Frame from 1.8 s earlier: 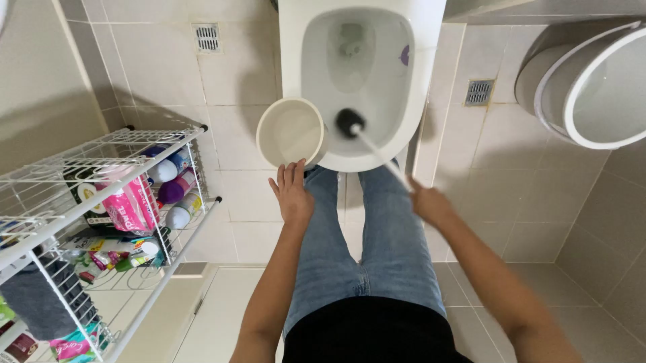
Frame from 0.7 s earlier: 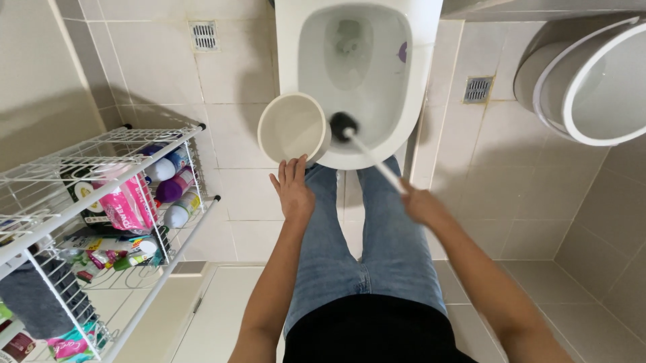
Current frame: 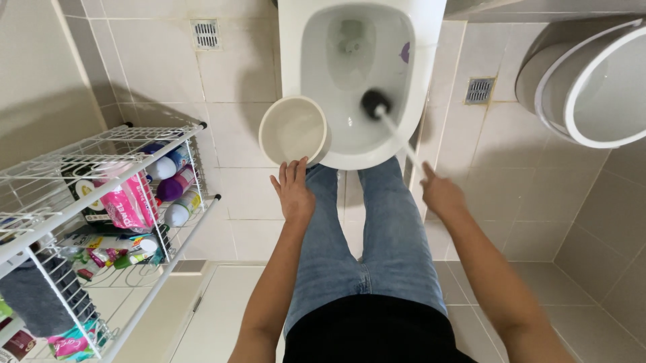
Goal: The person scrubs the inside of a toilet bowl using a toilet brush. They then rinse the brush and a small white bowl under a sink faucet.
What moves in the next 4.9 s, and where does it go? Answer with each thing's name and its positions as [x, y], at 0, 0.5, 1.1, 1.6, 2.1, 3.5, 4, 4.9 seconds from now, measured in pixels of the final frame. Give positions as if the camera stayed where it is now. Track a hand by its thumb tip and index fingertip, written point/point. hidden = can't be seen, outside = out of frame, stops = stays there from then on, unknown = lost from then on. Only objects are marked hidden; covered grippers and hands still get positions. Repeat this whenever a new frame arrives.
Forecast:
toilet brush with black head and white handle: [399, 136] [380, 151] [364, 154] [370, 143] [372, 148] [339, 126] [342, 104] [345, 100]
right hand: [423, 185]/[425, 165] [407, 194]/[407, 175] [388, 202]/[390, 185] [395, 182]/[394, 165] [400, 183]/[398, 170] [363, 167]/[362, 151] [366, 143]/[364, 127] [370, 137]/[367, 121]

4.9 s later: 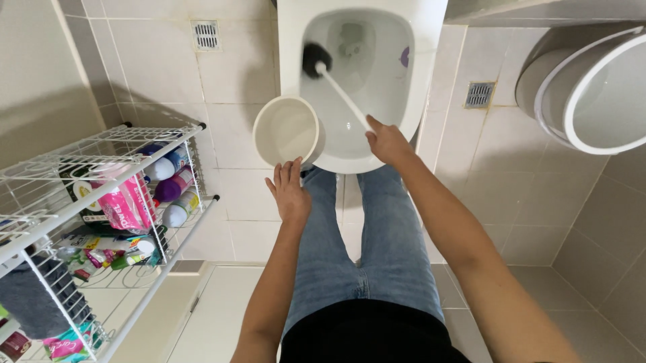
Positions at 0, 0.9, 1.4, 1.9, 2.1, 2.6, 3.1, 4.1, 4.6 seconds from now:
toilet brush with black head and white handle: [345, 98] [341, 104] [343, 143] [343, 156] [341, 136] [343, 135] [339, 94] [403, 128] [396, 135]
right hand: [370, 135]/[367, 119] [359, 144]/[361, 128] [362, 181]/[363, 163] [363, 197]/[363, 179] [356, 175]/[357, 157] [360, 180]/[362, 161] [355, 143]/[357, 123] [422, 179]/[425, 158] [411, 178]/[417, 159]

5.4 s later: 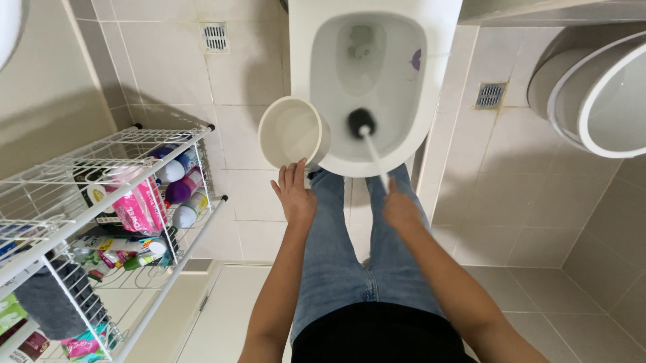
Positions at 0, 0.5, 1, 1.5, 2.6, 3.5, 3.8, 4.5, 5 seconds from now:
toilet brush with black head and white handle: [376, 157] [348, 140] [341, 85] [353, 146] [378, 154] [365, 172] [400, 139] [409, 95] [399, 85]
right hand: [387, 200]/[392, 181] [366, 178]/[366, 159] [352, 132]/[356, 109] [376, 180]/[372, 157] [398, 188]/[398, 171] [384, 209]/[385, 192] [412, 178]/[419, 163] [412, 135]/[422, 125] [399, 124]/[410, 111]

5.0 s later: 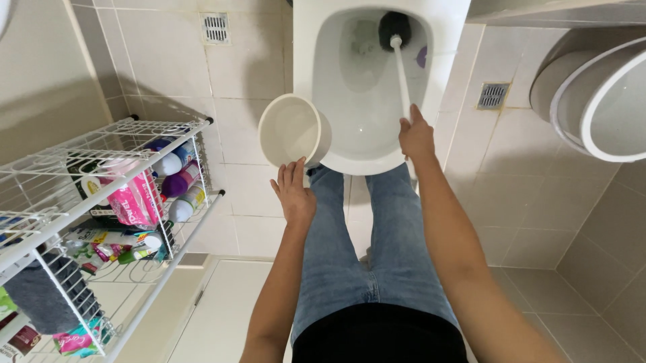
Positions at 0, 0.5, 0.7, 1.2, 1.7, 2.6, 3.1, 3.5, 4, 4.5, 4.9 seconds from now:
toilet brush with black head and white handle: [403, 81] [391, 83] [369, 78] [366, 80] [382, 81] [374, 82] [342, 89] [343, 84] [344, 90] [344, 97] [391, 86]
right hand: [402, 121]/[413, 108] [381, 126]/[393, 113] [370, 125]/[379, 111] [362, 121]/[371, 113] [380, 118]/[382, 112] [380, 120]/[384, 109] [352, 132]/[355, 119] [350, 123]/[353, 109] [352, 128]/[357, 112] [349, 149]/[356, 119] [388, 136]/[398, 121]

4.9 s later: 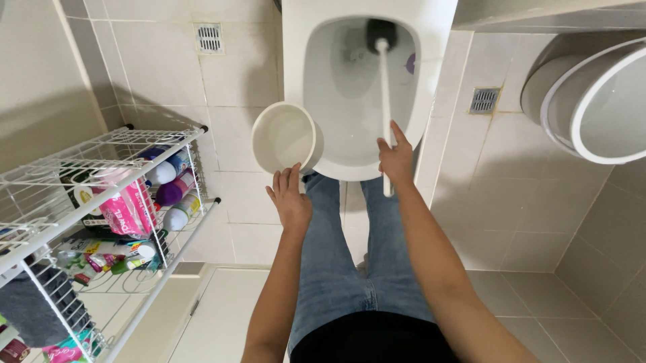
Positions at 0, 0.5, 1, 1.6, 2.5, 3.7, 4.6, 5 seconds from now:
toilet brush with black head and white handle: [386, 91] [368, 88] [347, 91] [354, 90] [385, 91] [346, 91] [343, 109] [349, 88]
right hand: [383, 141]/[393, 126] [370, 135]/[381, 119] [352, 141]/[361, 122] [357, 146]/[367, 127] [380, 140]/[393, 124] [349, 138]/[357, 119] [354, 158]/[358, 133] [358, 132]/[362, 108]

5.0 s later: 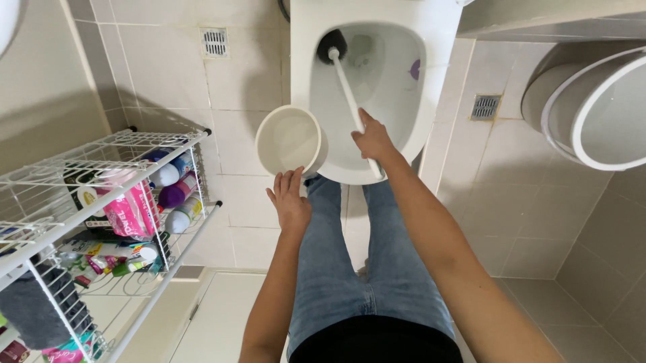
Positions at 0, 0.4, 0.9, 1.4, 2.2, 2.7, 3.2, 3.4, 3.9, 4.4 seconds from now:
toilet brush with black head and white handle: [347, 91] [342, 161] [338, 109] [347, 116] [343, 101] [349, 162] [366, 169] [398, 139] [403, 145] [406, 102]
right hand: [356, 134]/[360, 111] [352, 207]/[355, 182] [347, 163]/[352, 136] [355, 166]/[357, 138] [352, 153]/[354, 126] [364, 207]/[363, 180] [384, 213]/[382, 188] [412, 184]/[414, 162] [417, 192]/[419, 169] [411, 145]/[420, 127]

